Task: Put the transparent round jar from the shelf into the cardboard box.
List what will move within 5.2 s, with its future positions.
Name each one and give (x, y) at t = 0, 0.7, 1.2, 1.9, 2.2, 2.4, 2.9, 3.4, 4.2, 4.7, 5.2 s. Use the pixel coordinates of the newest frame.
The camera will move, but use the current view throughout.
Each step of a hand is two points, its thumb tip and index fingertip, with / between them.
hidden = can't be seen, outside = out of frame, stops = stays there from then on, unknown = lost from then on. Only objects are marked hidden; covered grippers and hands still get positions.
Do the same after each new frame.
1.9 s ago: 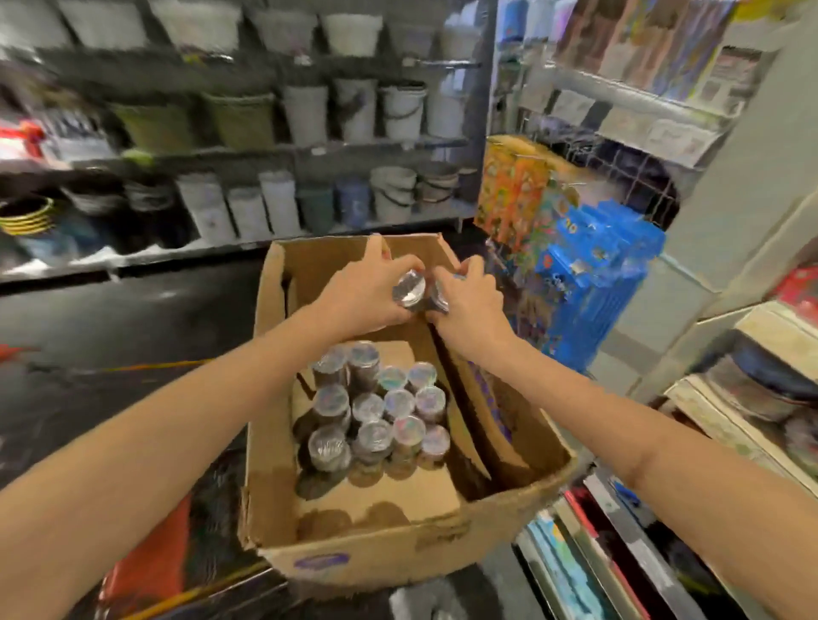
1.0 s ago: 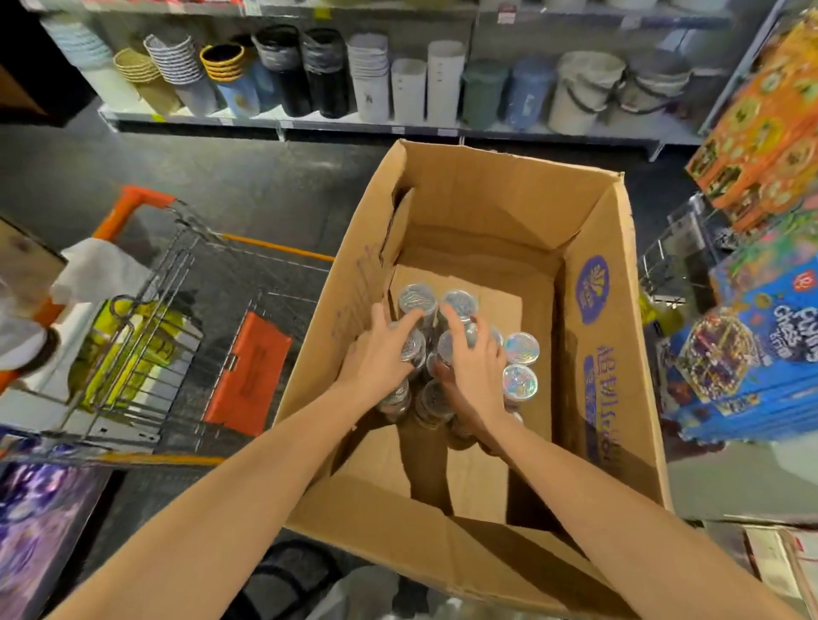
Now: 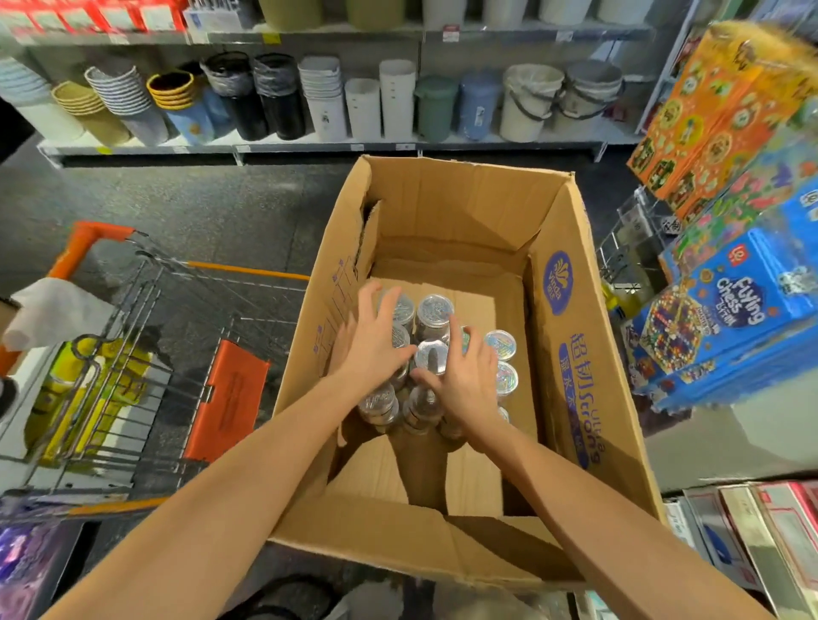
clear round jar of colored clips: hidden hidden hidden hidden hidden hidden hidden hidden (646, 312) (510, 307) (506, 349)
clear round jar of colored clips: hidden hidden hidden hidden hidden hidden hidden hidden (817, 332) (560, 307) (509, 404)
left hand: (417, 346)/(398, 288) outside unknown
right hand: (414, 368)/(456, 319) outside unknown

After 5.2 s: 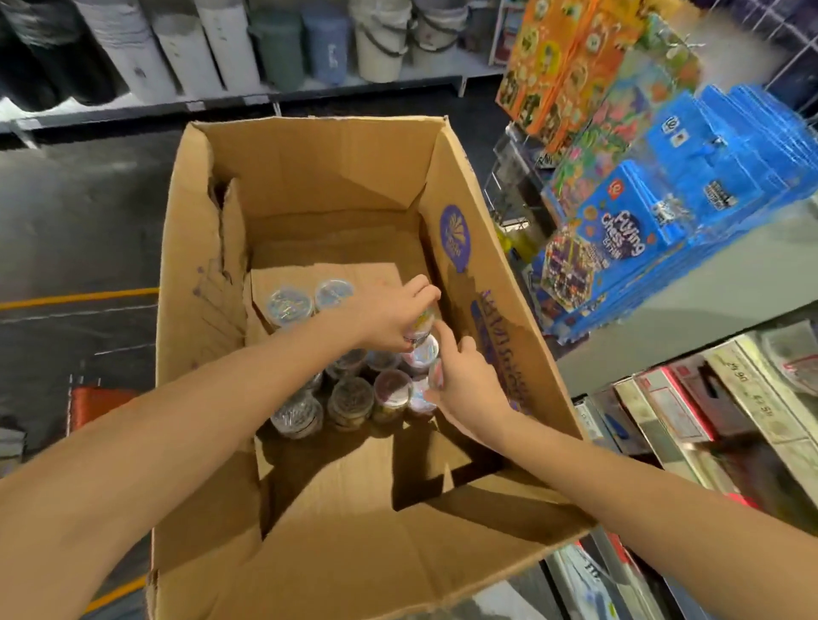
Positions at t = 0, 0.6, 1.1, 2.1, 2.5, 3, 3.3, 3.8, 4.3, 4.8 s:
clear round jar of colored clips: (421, 322) (414, 316) (413, 320) (399, 338) stops
clear round jar of colored clips: (436, 376) (420, 388) (421, 384) (432, 387) stops
left hand: (412, 343)/(433, 294) (404, 346)/(421, 311) (398, 350)/(422, 312) (788, 335)/outside unknown
right hand: (429, 382)/(437, 315) (414, 398)/(428, 332) (428, 394)/(429, 325) outside unknown

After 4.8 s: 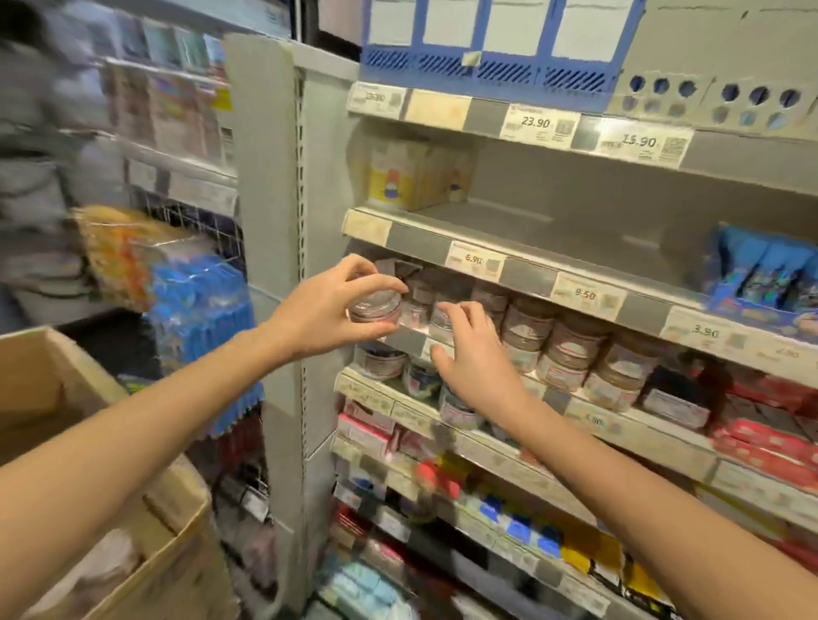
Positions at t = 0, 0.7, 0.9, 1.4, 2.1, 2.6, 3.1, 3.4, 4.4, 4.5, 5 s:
clear round jar of silver pins: (374, 303) (327, 289) (339, 292) (339, 297) (216, 370) outside outside outside outside outside outside
small dark blue and white box: (384, 268) (384, 268) (384, 268) (353, 297) (283, 362) (20, 458) (16, 486) (18, 490) (10, 507) (8, 510) outside
left hand: (399, 325)/(407, 288) (341, 311)/(354, 284) (351, 311)/(362, 286) (352, 317)/(361, 291) (243, 386)/(248, 349) outside outside outside outside outside outside
right hand: (433, 342)/(436, 301) (381, 310)/(369, 274) (372, 292)/(374, 280) (366, 296)/(361, 280) (271, 391)/(267, 345) (0, 485)/(28, 458) (5, 499)/(4, 501) (15, 505)/(20, 491) (8, 511)/outside (7, 516)/outside outside

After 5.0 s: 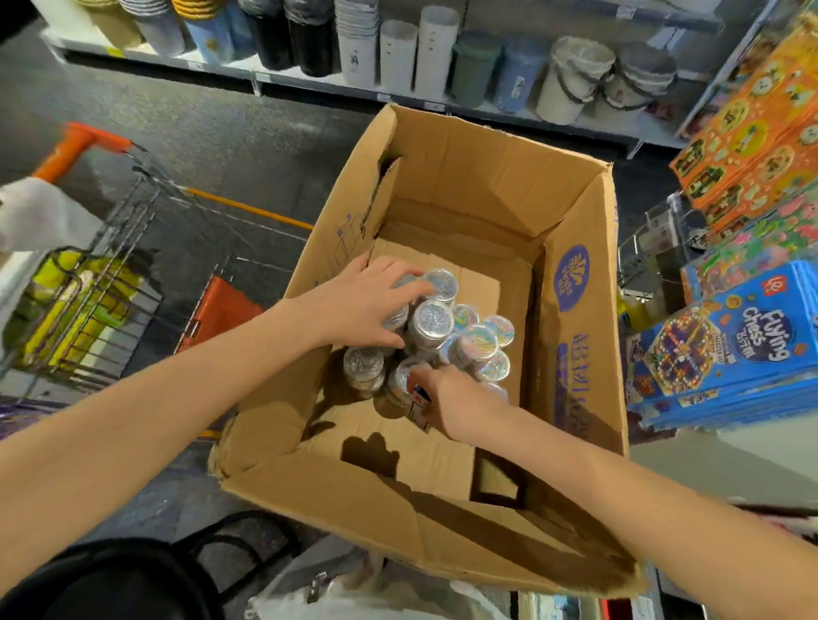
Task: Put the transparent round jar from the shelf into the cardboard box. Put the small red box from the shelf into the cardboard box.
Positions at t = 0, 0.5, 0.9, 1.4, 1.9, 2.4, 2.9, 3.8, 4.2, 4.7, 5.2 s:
small dark blue and white box: (421, 407) (353, 425) (363, 426) (347, 432) (353, 438) stops
left hand: (406, 340)/(435, 284) (397, 350)/(424, 296) (400, 357)/(424, 308) (396, 364)/(425, 317) (432, 356)/(455, 316) (785, 456)/outside outside outside outside outside outside
right hand: (432, 402)/(423, 391) (360, 431)/(359, 400) (387, 428)/(384, 407) (358, 440)/(372, 417) (418, 385)/(423, 354) (791, 514)/outside outside outside outside outside outside

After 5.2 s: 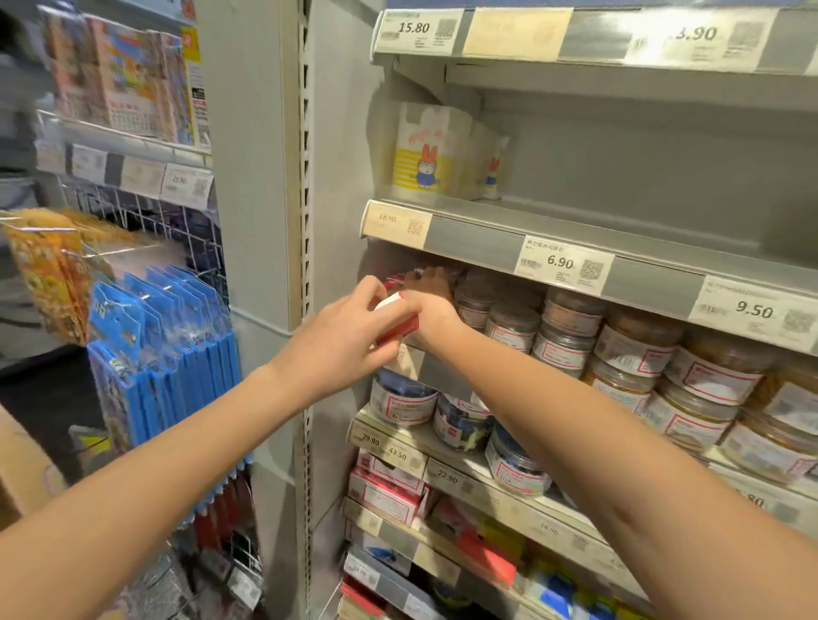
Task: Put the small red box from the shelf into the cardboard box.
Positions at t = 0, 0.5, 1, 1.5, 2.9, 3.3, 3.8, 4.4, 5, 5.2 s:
small red box: (396, 317) (343, 347) (106, 447) outside outside outside outside outside outside outside
small dark blue and white box: hidden hidden (210, 438) outside outside outside outside outside outside outside
left hand: (398, 338)/(418, 300) (356, 366)/(369, 328) (118, 464)/(138, 404) outside outside outside outside outside outside outside
right hand: (393, 317)/(392, 310) (420, 344)/(407, 335) (276, 439)/(224, 427) outside outside outside outside outside outside outside

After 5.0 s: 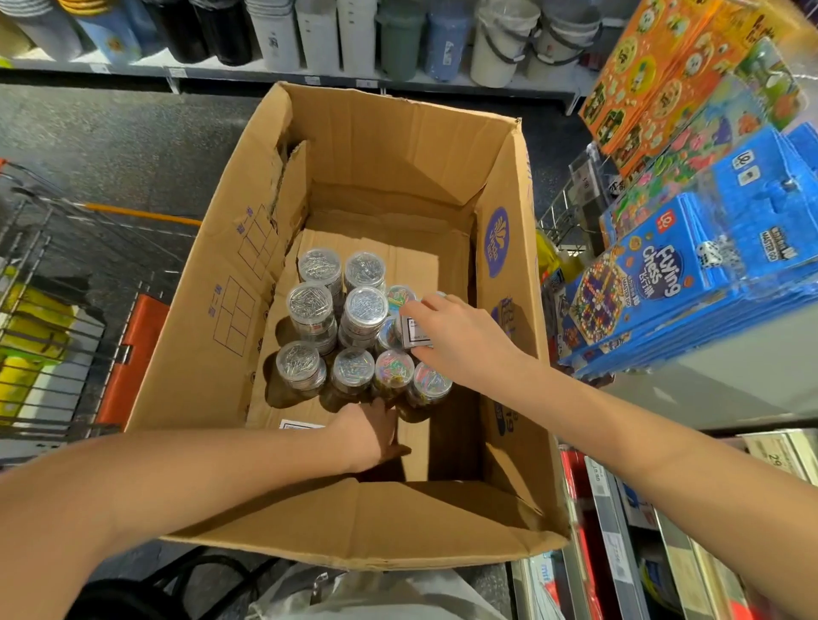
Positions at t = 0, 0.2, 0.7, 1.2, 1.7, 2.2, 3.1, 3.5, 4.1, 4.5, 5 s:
small dark blue and white box: (415, 330) (417, 329) (419, 334) (333, 403) (279, 430) (283, 433) (254, 576) hidden hidden hidden hidden
left hand: (405, 443)/(385, 410) (390, 460)/(387, 406) (372, 456)/(377, 409) (297, 405)/(305, 358) (266, 350)/(267, 328) (276, 370)/(278, 347) (718, 470)/(765, 419) outside outside outside outside
right hand: (411, 342)/(403, 307) (416, 339)/(403, 304) (414, 344)/(406, 308) (347, 405)/(331, 375) (292, 432)/(295, 411) (302, 440)/(298, 406) (775, 534)/outside outside outside outside outside

